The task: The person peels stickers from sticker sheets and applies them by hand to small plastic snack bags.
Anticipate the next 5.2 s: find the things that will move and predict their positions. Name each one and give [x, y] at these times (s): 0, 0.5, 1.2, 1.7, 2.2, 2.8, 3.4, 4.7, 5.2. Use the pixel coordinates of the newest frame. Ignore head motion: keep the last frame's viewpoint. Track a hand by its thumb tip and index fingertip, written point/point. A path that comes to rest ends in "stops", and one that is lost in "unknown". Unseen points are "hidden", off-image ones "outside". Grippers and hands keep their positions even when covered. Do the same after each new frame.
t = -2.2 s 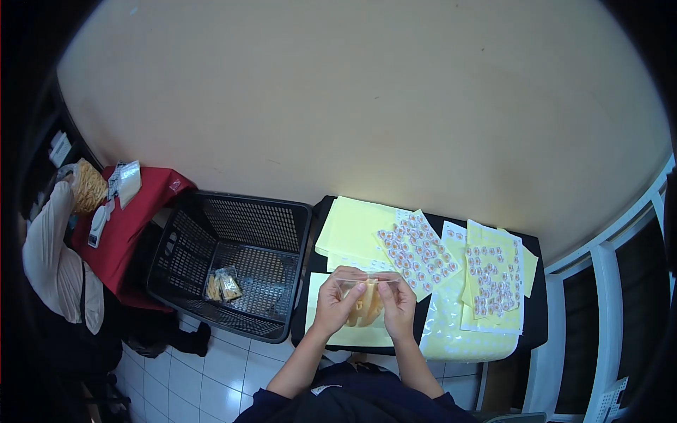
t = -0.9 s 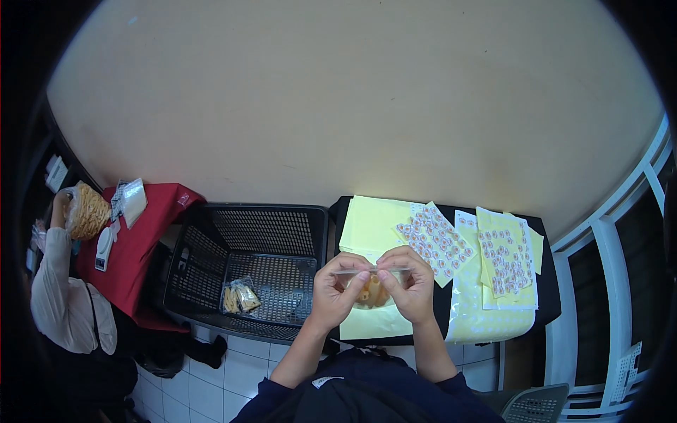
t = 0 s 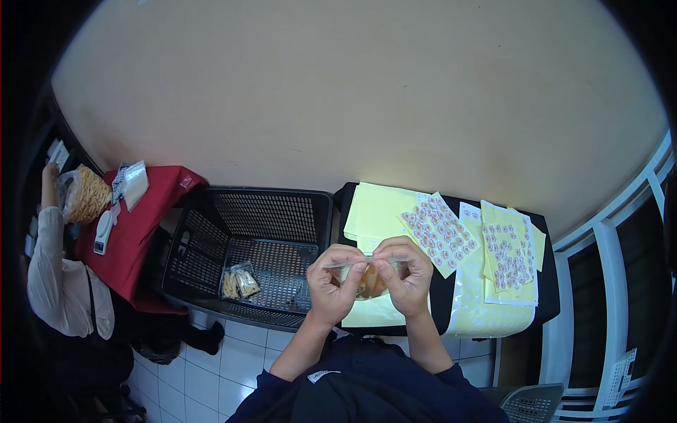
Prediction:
clear zip bag of snack sticks: [368, 279] [362, 273] [373, 264] [377, 253] [382, 252] [371, 248] [362, 255] [366, 256] [378, 280]
left hand: [363, 263]/[358, 261] [362, 257]/[341, 231] [371, 245]/[351, 222] [370, 236]/[350, 211] [357, 236]/[336, 208] [360, 249]/[342, 228] [359, 249]/[339, 214] [343, 245]/[323, 222] [380, 296]/[375, 259]
right hand: [375, 263]/[377, 257] [370, 254]/[371, 250] [386, 243]/[386, 241] [397, 234]/[398, 232] [411, 230]/[408, 230] [387, 246]/[398, 224] [368, 246]/[370, 244] [396, 243]/[400, 244] [408, 276]/[408, 278]

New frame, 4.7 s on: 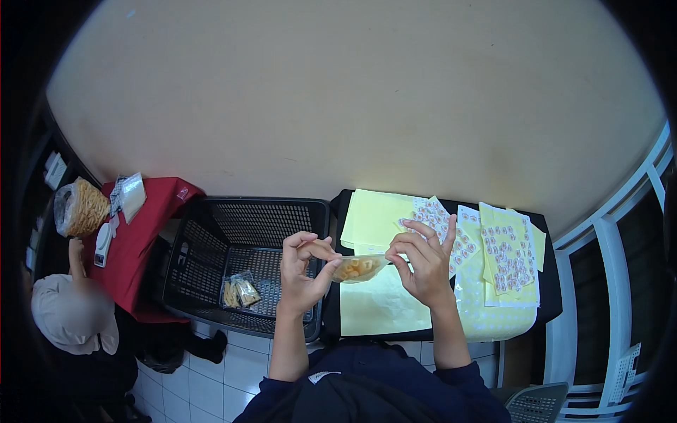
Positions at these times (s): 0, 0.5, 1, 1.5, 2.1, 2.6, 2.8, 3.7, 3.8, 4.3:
clear zip bag of snack sticks: [360, 268] [374, 290] [376, 293] [378, 293] [378, 293] [381, 293] [384, 289] [381, 252] [381, 252] [388, 250]
round printed sticker: hidden hidden hidden hidden hidden [440, 222] [434, 222] [386, 254] [387, 252] [393, 253]
left hand: [337, 258]/[315, 235] [377, 306]/[371, 269] [368, 275]/[387, 278] [369, 276]/[387, 278] [371, 276]/[386, 278] [373, 276]/[387, 277] [377, 280]/[387, 269] [374, 247]/[379, 234] [376, 248]/[381, 234] [390, 252]/[387, 233]
right hand: [390, 254]/[395, 255] [405, 284]/[405, 286] [443, 232]/[444, 229] [437, 221]/[442, 216] [432, 225]/[436, 222] [436, 221]/[438, 222] [435, 221]/[433, 221] [398, 265]/[392, 257] [401, 265]/[396, 256] [405, 265]/[401, 254]

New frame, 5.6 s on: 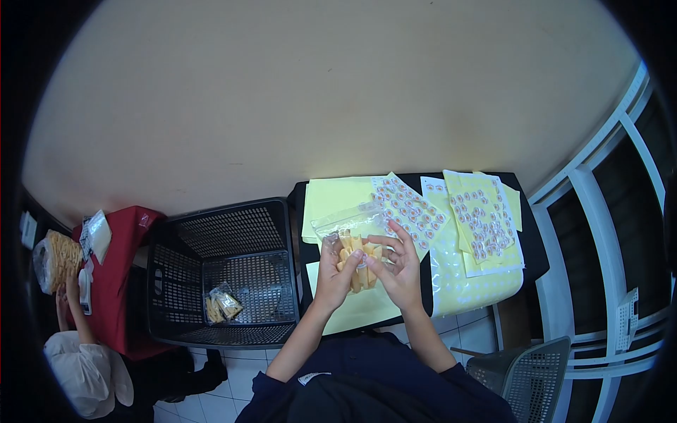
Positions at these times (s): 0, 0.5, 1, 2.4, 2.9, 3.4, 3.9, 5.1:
clear zip bag of snack sticks: [357, 254] [372, 267] [389, 279] [353, 304] stops
round printed sticker: [359, 257] [374, 271] [389, 283] hidden hidden hidden hidden [350, 295]
left hand: [357, 251]/[347, 232] [364, 259]/[364, 239] [387, 291]/[377, 247] [342, 294]/[354, 287] [342, 294]/[354, 286] [338, 292]/[354, 287] [338, 293]/[353, 285] [344, 293]/[351, 283]
right hand: [365, 261]/[391, 222] [384, 268]/[411, 239] [400, 282]/[428, 260] [385, 275]/[397, 258] [387, 269]/[393, 264] [388, 268]/[391, 267] [384, 272]/[390, 265] [386, 270]/[395, 260]

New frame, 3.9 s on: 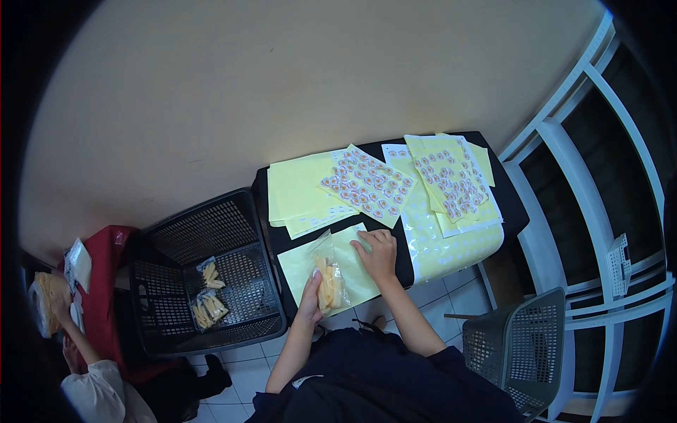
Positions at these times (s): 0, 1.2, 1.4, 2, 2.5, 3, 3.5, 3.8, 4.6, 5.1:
clear zip bag of snack sticks: [329, 278] [329, 276] [331, 275] [332, 275] [335, 273] [330, 256] [335, 253] [334, 254] [334, 258] [344, 279]
round printed sticker: hidden [326, 273] [327, 272] [331, 273] [340, 273] hidden hidden hidden hidden [344, 282]
small white label sticker: hidden hidden [356, 232] [361, 233] [377, 224] [313, 264] [316, 258] [313, 262] [316, 270] [316, 264]
left hand: [313, 271]/[327, 262] [319, 271]/[326, 261] [321, 272]/[326, 261] [322, 272]/[327, 262] [337, 274]/[329, 257] [343, 282]/[323, 261] [339, 277]/[318, 259] [340, 277]/[319, 259] [344, 284]/[325, 261] [340, 279]/[325, 255]
right hand: [356, 243]/[361, 235] [358, 241]/[366, 230] [357, 240]/[362, 231] [361, 236]/[365, 231] [377, 228]/[380, 224] [322, 269]/[322, 265] [317, 270]/[319, 262] [316, 275]/[315, 265] [320, 278]/[319, 266] [346, 280]/[355, 250]

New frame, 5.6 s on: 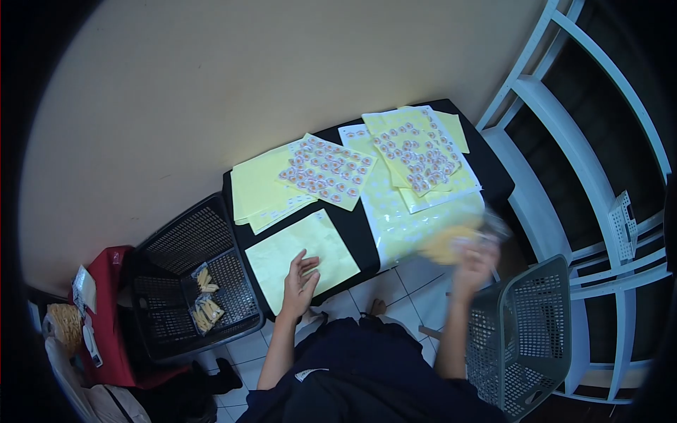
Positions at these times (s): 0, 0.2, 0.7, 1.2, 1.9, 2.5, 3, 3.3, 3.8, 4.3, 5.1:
clear zip bag of snack sticks: [459, 241] [545, 301] [503, 309] hidden hidden hidden hidden hidden hidden hidden hidden
clear zip bag of snack sticks: [204, 279] [204, 279] [204, 279] [204, 279] [204, 279] [206, 277] [204, 264] [184, 246] [286, 260] [373, 259] [306, 262]
left hand: [319, 274]/[306, 251] [333, 280]/[327, 261] [341, 275]/[339, 258] [334, 267]/[333, 253] [187, 289]/[179, 291] [219, 287]/[199, 282] [211, 271]/[198, 262] [192, 256]/[178, 245] [284, 259]/[271, 232] [368, 239]/[357, 228] [302, 242]/[266, 207]
right hand: [462, 246]/[483, 238] [548, 303]/[554, 311] [497, 326]/[499, 327] [533, 281]/[542, 278] [243, 312]/[240, 305] [232, 295]/[234, 293] [225, 305]/[225, 302] [196, 268]/[190, 244] [297, 232]/[292, 224] [377, 229]/[374, 224] [306, 237]/[308, 232]

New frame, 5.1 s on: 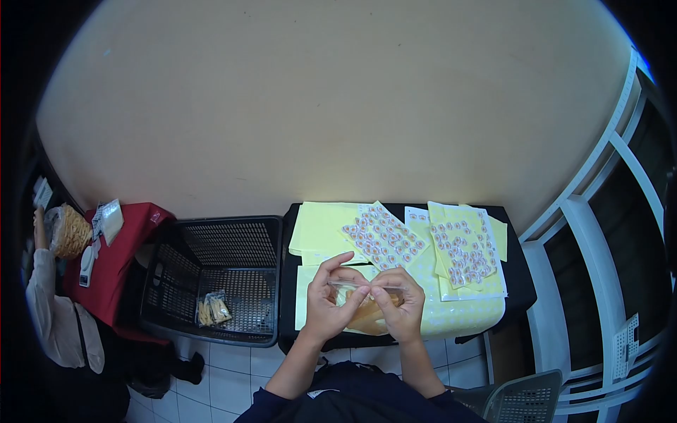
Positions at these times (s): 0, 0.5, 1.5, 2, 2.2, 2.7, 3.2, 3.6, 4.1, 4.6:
clear zip bag of snack sticks: [366, 307] [336, 289] [368, 304] [355, 309] [347, 304] [348, 292] [372, 293] [367, 290] [339, 285] [344, 281]
left hand: [369, 291]/[352, 254] [341, 269]/[326, 237] [376, 284]/[346, 238] [360, 289]/[334, 246] [349, 283]/[325, 246] [352, 275]/[321, 239] [371, 280]/[363, 237] [370, 286]/[354, 241] [344, 281]/[328, 236] [334, 280]/[320, 241]
right hand: [373, 288]/[376, 285] [347, 270]/[349, 268] [383, 281]/[384, 279] [367, 287]/[370, 288] [366, 285]/[364, 283] [371, 276]/[370, 275] [390, 276]/[388, 273] [383, 281]/[384, 279] [352, 277]/[355, 274] [368, 273]/[373, 273]

